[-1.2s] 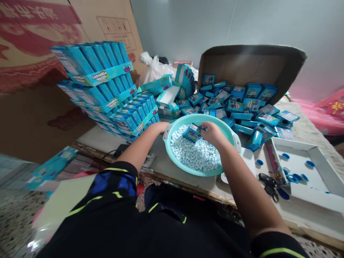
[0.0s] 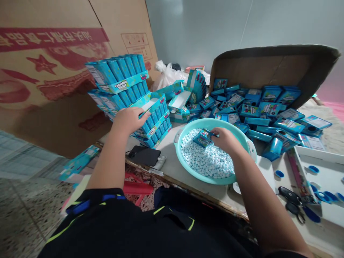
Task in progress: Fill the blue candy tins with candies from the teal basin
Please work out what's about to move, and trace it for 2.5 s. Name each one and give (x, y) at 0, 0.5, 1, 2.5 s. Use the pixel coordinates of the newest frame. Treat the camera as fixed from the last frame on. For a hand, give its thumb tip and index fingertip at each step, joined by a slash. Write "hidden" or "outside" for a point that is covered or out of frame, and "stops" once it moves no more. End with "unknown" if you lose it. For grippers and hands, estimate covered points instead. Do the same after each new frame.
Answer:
left hand: (148, 113)/(143, 117) (208, 135)/(205, 121) (203, 144)/(208, 132) (206, 144)/(206, 133)
right hand: (212, 138)/(208, 135) (209, 136)/(210, 132) (212, 139)/(215, 139) (207, 148)/(210, 141)

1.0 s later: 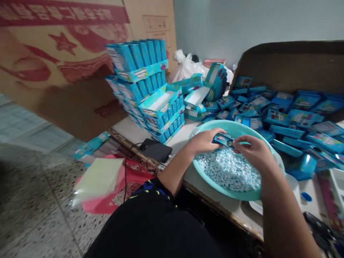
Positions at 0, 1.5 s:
right hand: (231, 144)/(234, 144) (223, 152)/(225, 144)

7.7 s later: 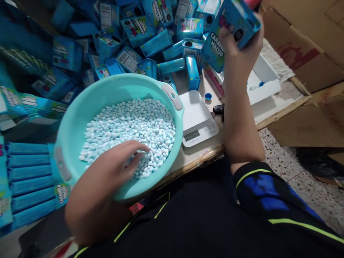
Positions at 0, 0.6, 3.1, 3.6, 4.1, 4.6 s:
blue candy tin: (228, 34) (212, 57) hidden hidden hidden (210, 62)
left hand: (145, 152)/(149, 153) (147, 152)/(148, 149) (156, 166)/(156, 150) (154, 168)/(154, 155) (150, 167)/(150, 160) (146, 154)/(147, 155)
right hand: (224, 29)/(240, 16) (205, 57)/(215, 48) unknown

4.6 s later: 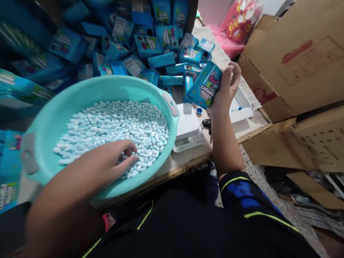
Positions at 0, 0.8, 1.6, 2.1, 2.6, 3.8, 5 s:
blue candy tin: (205, 85) (188, 104) (193, 108) stops
left hand: (134, 156)/(134, 158) (134, 158)/(133, 161) (136, 164)/(147, 144) (135, 166)/(139, 165) (131, 152)/(133, 150) (124, 128)/(134, 129) (155, 133)/(153, 125)
right hand: (229, 65)/(218, 65) (192, 78)/(198, 94) (236, 71)/(220, 90) unknown

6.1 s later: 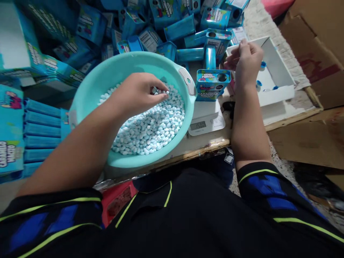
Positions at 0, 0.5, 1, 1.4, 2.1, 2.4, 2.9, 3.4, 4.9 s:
pinch of pale blue candies: (160, 91) (161, 91) (188, 62) (217, 66) hidden hidden hidden hidden hidden
pinch of pale blue candies: hidden hidden hidden hidden hidden hidden (163, 92) (166, 100) (214, 64)
left hand: (169, 97)/(168, 96) (171, 97)/(167, 95) (196, 71)/(193, 68) (224, 79)/(222, 77) (172, 69)/(171, 68) (166, 87)/(169, 85) (168, 97)/(171, 95) (166, 108)/(172, 104) (219, 72)/(219, 74)
right hand: (246, 30)/(233, 53) (247, 28)/(234, 55) (245, 38)/(236, 53) (250, 33)/(244, 49) (245, 36)/(238, 52) (240, 42)/(234, 56) unknown

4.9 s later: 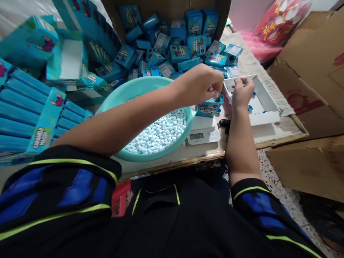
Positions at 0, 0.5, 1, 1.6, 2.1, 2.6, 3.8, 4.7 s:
blue candy tin: (209, 106) (209, 106) (209, 106) (209, 106) (209, 106) (209, 106) (210, 102) (205, 98)
left hand: (215, 95)/(216, 96) (217, 97)/(219, 95) (172, 115)/(172, 108) (166, 111)/(167, 112) (172, 99)/(173, 99) (167, 104)/(165, 104) (172, 110)/(172, 93) outside

